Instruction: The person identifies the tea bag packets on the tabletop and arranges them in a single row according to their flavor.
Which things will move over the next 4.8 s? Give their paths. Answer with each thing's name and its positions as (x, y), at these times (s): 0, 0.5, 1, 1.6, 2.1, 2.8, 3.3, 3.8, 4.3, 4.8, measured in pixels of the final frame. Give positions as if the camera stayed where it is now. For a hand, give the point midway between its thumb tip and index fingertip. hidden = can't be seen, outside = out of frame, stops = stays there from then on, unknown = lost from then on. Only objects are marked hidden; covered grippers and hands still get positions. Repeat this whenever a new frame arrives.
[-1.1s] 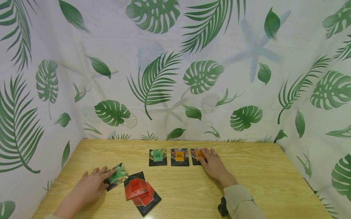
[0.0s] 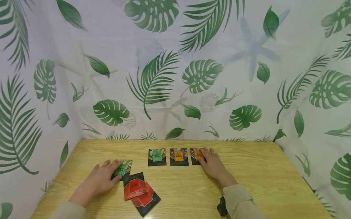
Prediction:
green tea bag packet: (121, 170) (127, 165) (131, 160) (135, 158) (137, 158) (137, 158) (138, 161) stops
left hand: (133, 164) (138, 159) (141, 155) (144, 153) (147, 153) (147, 153) (147, 156) (145, 156) (149, 163) (152, 175)

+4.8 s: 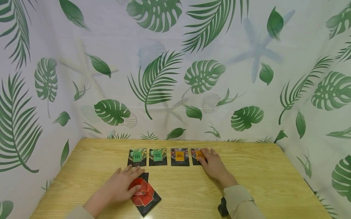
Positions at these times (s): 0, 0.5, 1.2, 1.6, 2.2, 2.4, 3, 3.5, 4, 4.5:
red tea bag packet: (137, 184) (136, 185) (124, 185) (118, 182) (115, 180) (116, 179) (115, 181) (114, 178) (113, 173) (114, 168)
left hand: (151, 172) (152, 178) (136, 174) (130, 173) (121, 177) (126, 174) (129, 173) (128, 171) (127, 167) (127, 161)

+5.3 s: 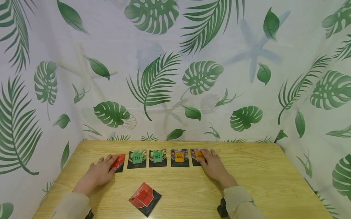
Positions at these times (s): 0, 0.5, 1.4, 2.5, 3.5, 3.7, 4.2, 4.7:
left hand: (128, 157) (128, 156) (130, 155) (143, 166) (154, 183) (156, 185) stops

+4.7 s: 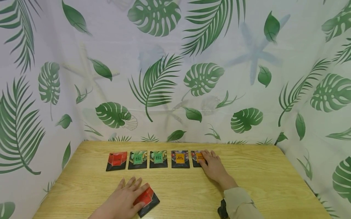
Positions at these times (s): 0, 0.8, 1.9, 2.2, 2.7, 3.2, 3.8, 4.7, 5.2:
red tea bag packet: (143, 200) (140, 196) (126, 194) (122, 194) (115, 192) (106, 190) (100, 187) (93, 177) (93, 171)
left hand: (156, 187) (154, 189) (141, 186) (137, 186) (131, 184) (122, 182) (118, 181) (111, 173) (109, 167)

